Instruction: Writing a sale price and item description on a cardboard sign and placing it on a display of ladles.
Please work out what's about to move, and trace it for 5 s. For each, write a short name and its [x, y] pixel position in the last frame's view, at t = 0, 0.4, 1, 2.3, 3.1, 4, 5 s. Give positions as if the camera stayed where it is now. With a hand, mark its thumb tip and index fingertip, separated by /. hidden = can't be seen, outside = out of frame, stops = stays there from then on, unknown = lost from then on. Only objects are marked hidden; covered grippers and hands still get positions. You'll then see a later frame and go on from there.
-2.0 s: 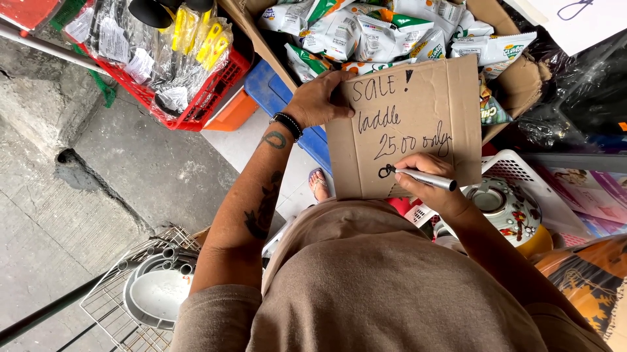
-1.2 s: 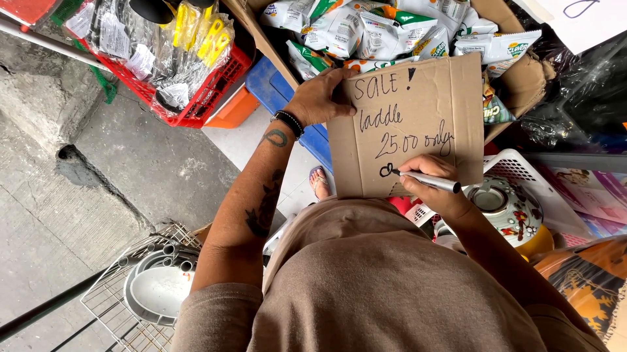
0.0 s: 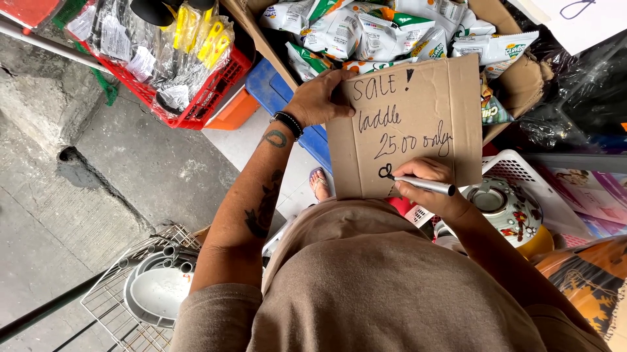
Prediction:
cardboard sale sign: [404, 128] [404, 128] [405, 128] [404, 133] [404, 133] [404, 133] [337, 114]
silver marker pen: [422, 184] [432, 175] [430, 175] [430, 161] [436, 166] [406, 219] [295, 129]
black marker cap: hidden hidden hidden [265, 177] [322, 161] [362, 199] hidden
left hand: [352, 114]/[353, 76] [352, 114]/[353, 76] [353, 114]/[353, 75] [275, 180]/[270, 164] [315, 169]/[323, 153] [359, 184]/[362, 188] [224, 141]/[230, 133]
right hand: [397, 181]/[396, 175] [404, 168]/[404, 161] [401, 168]/[401, 160] [406, 152]/[409, 147] [412, 162]/[402, 162] [371, 210]/[368, 198] [430, 159]/[442, 187]

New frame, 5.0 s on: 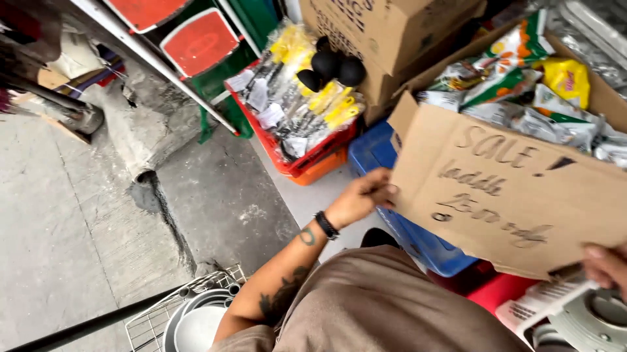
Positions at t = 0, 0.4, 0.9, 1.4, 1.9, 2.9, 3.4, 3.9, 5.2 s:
cardboard sale sign: [505, 186] [341, 126] [281, 5] outside [348, 9] [350, 14] [348, 6] [343, 2] [330, 17]
silver marker pen: [469, 191] [431, 156] [324, 104] [292, 180] [230, 210] [211, 219] [215, 218] [217, 211] [223, 195]
left hand: [396, 189]/[400, 183] [273, 137]/[276, 135] [234, 7]/[237, 2] outside [307, 5]/[308, 4] [309, 8]/[311, 6] [309, 1]/outside [306, 0]/outside [311, 0]/outside
right hand: [586, 246]/[597, 279] [404, 156]/[407, 137] [312, 102]/[314, 100] [289, 169]/[296, 171] [232, 197]/[235, 199] [214, 209]/[216, 212] [218, 207]/[219, 210] [219, 201]/[222, 203] [225, 182]/[224, 190]

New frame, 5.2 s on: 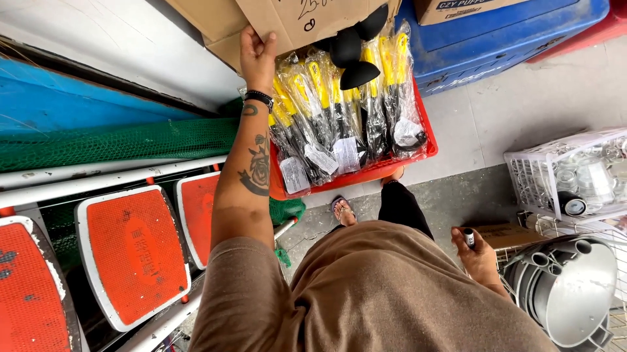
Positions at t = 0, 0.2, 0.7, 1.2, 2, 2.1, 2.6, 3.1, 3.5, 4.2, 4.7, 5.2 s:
cardboard sale sign: [313, 12] [313, 11] outside outside outside outside outside outside outside outside outside outside
silver marker pen: [469, 239] [469, 231] [450, 144] [420, 41] [319, 69] [331, 55] outside outside outside [355, 9] [327, 23] [350, 9]
left hand: [272, 35]/[263, 27] [271, 37]/[256, 20] [325, 63]/[319, 61] [289, 62]/[270, 51] [267, 23]/[254, 14] [260, 29]/[244, 15] [254, 18]/[248, 12] [258, 28]/[253, 25] [261, 32]/[257, 38] [235, 43]/[216, 33] [230, 46]/[217, 36] [251, 42]/[248, 55]
right hand: [454, 231]/[454, 238] [453, 224]/[451, 224] [431, 134]/[427, 137] [398, 40]/[403, 37] [332, 70]/[327, 60] [339, 55]/[327, 42] outside outside outside [338, 47]/[338, 48] [350, 19]/[346, 16] [371, 7]/outside

